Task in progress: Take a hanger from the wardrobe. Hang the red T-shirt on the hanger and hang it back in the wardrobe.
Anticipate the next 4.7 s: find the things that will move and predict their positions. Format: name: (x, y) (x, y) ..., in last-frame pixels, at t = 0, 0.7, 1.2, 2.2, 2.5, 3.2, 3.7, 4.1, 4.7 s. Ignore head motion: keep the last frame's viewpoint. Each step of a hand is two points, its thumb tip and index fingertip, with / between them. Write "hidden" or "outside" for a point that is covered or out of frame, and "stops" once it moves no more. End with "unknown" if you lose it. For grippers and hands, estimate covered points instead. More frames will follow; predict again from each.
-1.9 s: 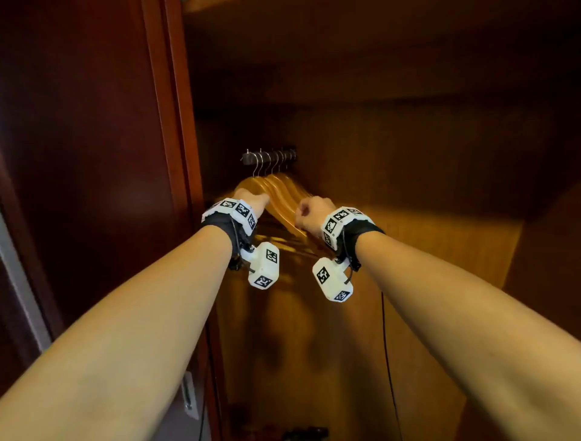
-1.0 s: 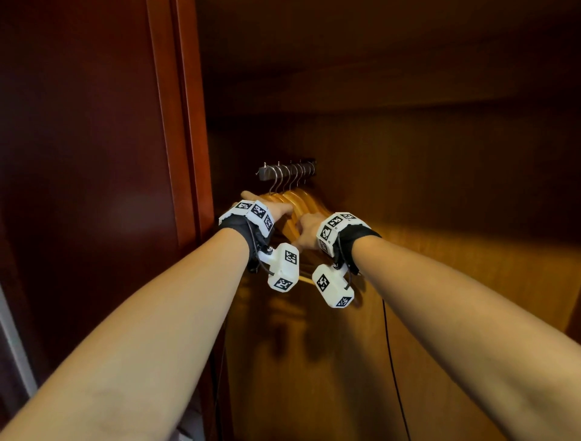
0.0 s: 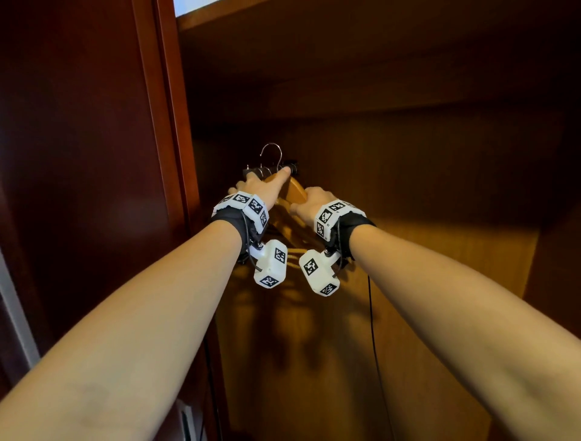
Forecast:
wooden hanger with metal hook: (287, 188) (344, 250) (379, 369) hidden hidden hidden hidden hidden hidden
left hand: (290, 167)/(255, 177) (336, 239)/(327, 268) (353, 357)/(334, 372) unknown
right hand: (289, 207)/(298, 207) (352, 271)/(358, 262) (390, 408)/(395, 389) unknown

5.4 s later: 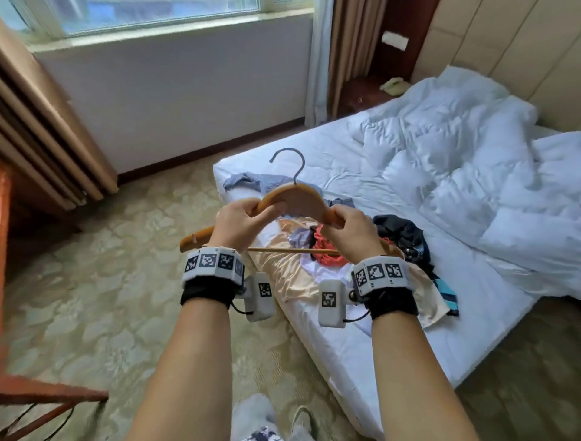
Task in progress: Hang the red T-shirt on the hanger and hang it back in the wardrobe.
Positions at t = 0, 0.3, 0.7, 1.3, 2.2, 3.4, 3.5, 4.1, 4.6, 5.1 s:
wooden hanger with metal hook: (296, 202) (324, 149) (350, 136) (387, 179) (374, 205) (385, 144) (390, 131) (408, 61) outside outside
red T-shirt: (329, 247) (329, 247) (329, 247) (329, 247) (343, 237) (353, 186) (356, 178) (365, 114) (345, 74) (346, 72)
left hand: (283, 205)/(264, 223) (314, 148)/(297, 165) (344, 130)/(323, 140) (361, 173)/(358, 180) (336, 216)/(337, 215) (362, 151)/(358, 152) (368, 138)/(361, 141) (394, 56)/(390, 67) outside (374, 38)/(382, 33)
right hand: (319, 228)/(323, 224) (342, 176)/(344, 172) (348, 149)/(351, 147) (383, 185)/(387, 186) (371, 211)/(371, 211) (380, 157)/(384, 154) (383, 144)/(388, 142) (391, 76)/(399, 74) (391, 18)/(396, 15) outside

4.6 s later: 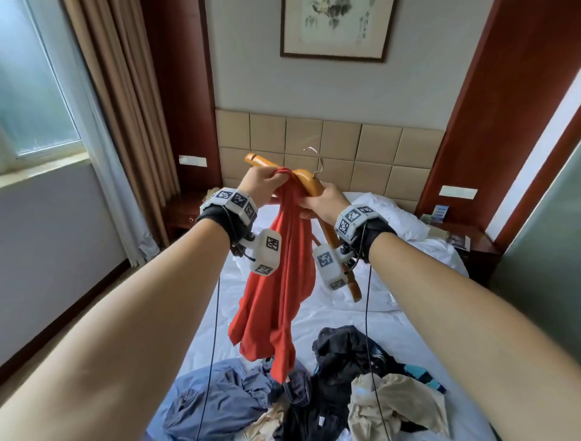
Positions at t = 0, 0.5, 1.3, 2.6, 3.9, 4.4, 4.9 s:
wooden hanger with metal hook: (307, 182) (316, 160) (340, 194) (319, 195) (315, 190) (313, 195) (306, 197)
red T-shirt: (280, 277) (292, 279) (303, 262) (302, 253) (284, 266) (281, 271) (310, 307)
left hand: (286, 175)/(288, 184) (293, 227)/(289, 216) (280, 189)/(289, 192) (292, 199)/(288, 206) (270, 195)/(273, 194) (269, 194)/(273, 197) (295, 215)/(296, 218)
right hand: (297, 202)/(300, 198) (301, 184)/(304, 191) (322, 218)/(325, 215) (301, 213)/(311, 217) (293, 213)/(306, 210) (304, 216)/(312, 216) (299, 212)/(304, 216)

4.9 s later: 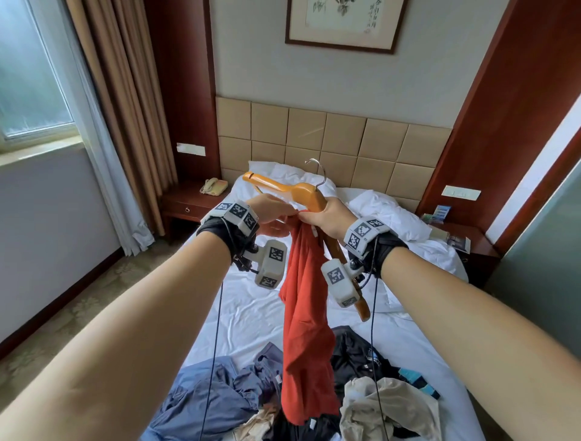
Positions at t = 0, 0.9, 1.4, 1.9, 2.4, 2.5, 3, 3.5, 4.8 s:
wooden hanger with metal hook: (307, 196) (318, 201) (317, 202) (336, 200) (359, 213) (361, 215) (336, 211) (306, 199) (302, 215)
red T-shirt: (306, 314) (287, 293) (293, 307) (268, 309) (243, 304) (238, 305) (239, 302) (268, 305) (266, 311)
left hand: (294, 216)/(295, 219) (294, 230)/(301, 229) (297, 215)/(297, 223) (264, 205)/(263, 212) (232, 183)/(235, 189) (232, 178)/(237, 186) (260, 187)/(264, 198) (289, 187)/(284, 199) (316, 197)/(299, 208)
right hand: (299, 213)/(304, 216) (317, 223)/(323, 221) (314, 217)/(320, 218) (332, 199)/(335, 203) (370, 193)/(361, 212) (370, 194)/(361, 213) (336, 193)/(336, 210) (304, 208)/(308, 202) (313, 208)/(299, 210)

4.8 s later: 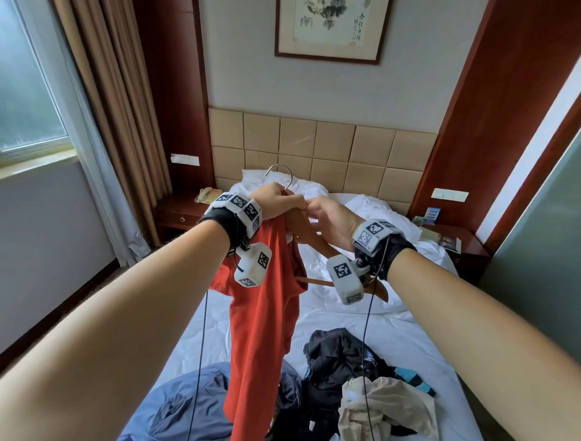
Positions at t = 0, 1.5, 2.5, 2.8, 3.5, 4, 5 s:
wooden hanger with metal hook: (292, 218) (280, 181) (301, 193) (308, 192) (349, 180) (403, 184) (487, 202)
red T-shirt: (261, 309) (282, 273) (314, 280) (317, 288) (327, 290) (348, 310) (405, 353)
left hand: (305, 200)/(289, 212) (298, 173)/(286, 180) (315, 181)/(293, 193) (321, 179)/(303, 193) (311, 177)/(306, 202) (314, 190)/(304, 204) (305, 217)/(299, 229)
right hand: (302, 211)/(289, 214) (369, 243)/(376, 252) (351, 209)/(346, 223) (321, 223)/(320, 214) (364, 201)/(371, 189) (400, 203)/(413, 191) (482, 225)/(496, 209)

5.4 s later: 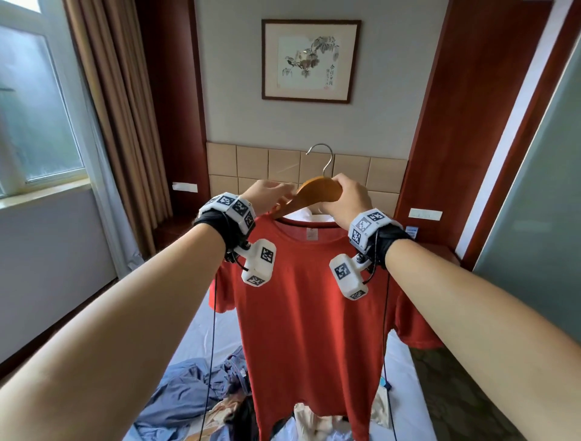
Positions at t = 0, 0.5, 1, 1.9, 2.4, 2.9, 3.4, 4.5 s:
wooden hanger with metal hook: (319, 191) (301, 184) (297, 176) (312, 187) (314, 190) (311, 185) (327, 195) outside
red T-shirt: (310, 314) (300, 309) (308, 306) (309, 306) (312, 304) (302, 295) (297, 282) outside
left hand: (293, 185)/(292, 201) (310, 165)/(297, 190) (304, 154)/(294, 178) (323, 163)/(306, 188) (326, 169)/(312, 190) (320, 164)/(309, 186) (335, 180)/(329, 193) outside
right hand: (319, 206)/(327, 192) (344, 196)/(339, 213) (375, 205)/(372, 226) (320, 235)/(316, 236) (323, 225)/(317, 226) (338, 188)/(335, 188) (340, 220)/(345, 220) outside

